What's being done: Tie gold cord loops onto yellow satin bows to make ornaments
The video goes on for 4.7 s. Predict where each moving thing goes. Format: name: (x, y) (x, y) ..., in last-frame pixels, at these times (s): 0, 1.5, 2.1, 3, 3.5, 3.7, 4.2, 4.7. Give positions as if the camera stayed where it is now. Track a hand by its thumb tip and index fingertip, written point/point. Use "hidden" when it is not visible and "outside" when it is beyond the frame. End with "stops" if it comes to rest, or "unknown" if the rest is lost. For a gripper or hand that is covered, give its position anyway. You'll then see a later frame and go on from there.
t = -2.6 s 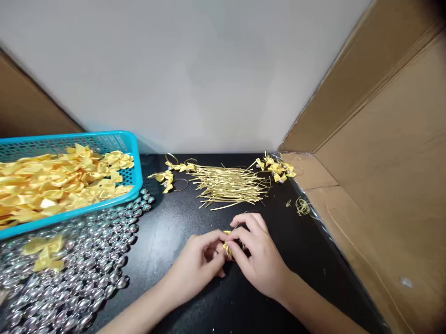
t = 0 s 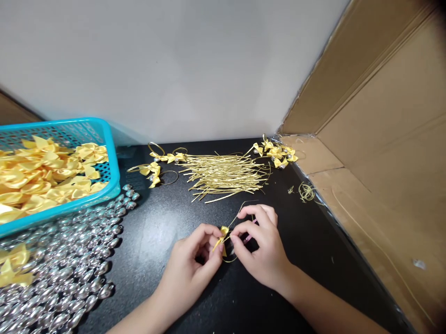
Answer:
right hand: (236, 231)/(233, 239) (227, 240)/(226, 238) (228, 241)/(221, 246) (233, 243)/(230, 254) (234, 240)/(235, 246) (236, 242)/(236, 248) (237, 240)/(238, 252) (237, 242)/(237, 256)

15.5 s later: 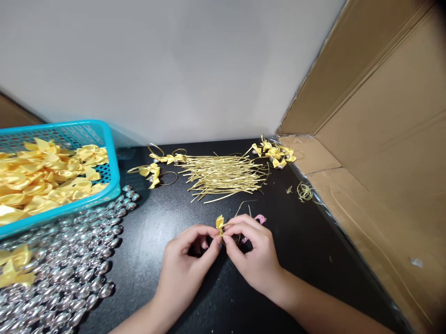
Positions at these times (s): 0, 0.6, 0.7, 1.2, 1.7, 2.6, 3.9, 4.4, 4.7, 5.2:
yellow satin bow with gold loop and silver bell: (220, 228) (220, 230) (220, 230) (221, 231) (220, 231) (221, 231) (224, 247) (220, 247) stops
thin gold cord offcut: (242, 202) (242, 202) (242, 202) (242, 202) (242, 202) (242, 202) (240, 203) (259, 175) (255, 183) (250, 192)
left hand: (219, 239)/(220, 240) (220, 240)/(221, 244) (220, 240)/(221, 244) (219, 240)/(221, 245) (218, 240)/(220, 245) (220, 239)/(222, 243) (217, 238)/(215, 240) (249, 202)/(243, 191) (259, 193)/(252, 210) (255, 204)/(249, 223)
right hand: (229, 236)/(224, 242) (229, 235)/(225, 242) (229, 235)/(225, 242) (229, 235)/(225, 244) (230, 237)/(227, 245) (229, 238)/(226, 248) (243, 194)/(247, 201) (256, 161)/(258, 179) (256, 160)/(248, 179) (245, 177)/(248, 186)

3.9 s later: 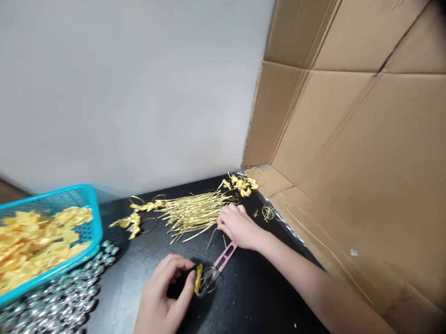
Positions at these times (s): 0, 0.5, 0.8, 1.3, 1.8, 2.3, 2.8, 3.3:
thin gold cord offcut: (213, 235) (211, 211) (212, 217) (210, 224) (215, 234) (210, 232) (227, 207) (263, 207)
left hand: (193, 272)/(191, 274) (212, 232)/(208, 224) (218, 223)/(216, 238) (217, 233)/(215, 249) (216, 235)/(210, 255) (216, 240)/(211, 255) (216, 241)/(206, 260) (214, 234)/(201, 256)
right hand: (216, 226)/(220, 232) (206, 203)/(214, 213) (206, 203)/(209, 215) (203, 214)/(209, 219) (218, 214)/(209, 204) (214, 224)/(214, 229) (230, 201)/(229, 206) (262, 200)/(263, 196)

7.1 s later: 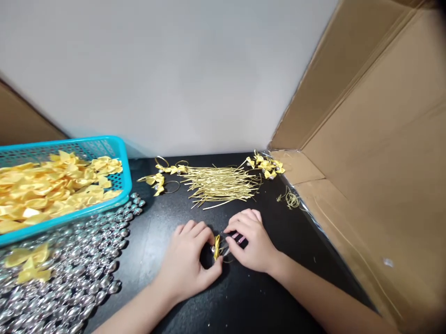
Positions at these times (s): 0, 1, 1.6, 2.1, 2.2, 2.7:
yellow satin bow with gold loop and silver bell: (217, 247) (224, 239) (222, 243) (226, 242) (226, 243) (227, 258)
left hand: (217, 256)/(212, 253) (219, 245)/(218, 253) (221, 248)/(222, 251) (224, 247)/(223, 251) (225, 247)/(225, 252) (226, 253)/(224, 265)
right hand: (229, 238)/(226, 238) (228, 246)/(229, 248) (231, 242)/(230, 249) (228, 240)/(227, 247) (229, 240)/(227, 248) (232, 244)/(233, 251)

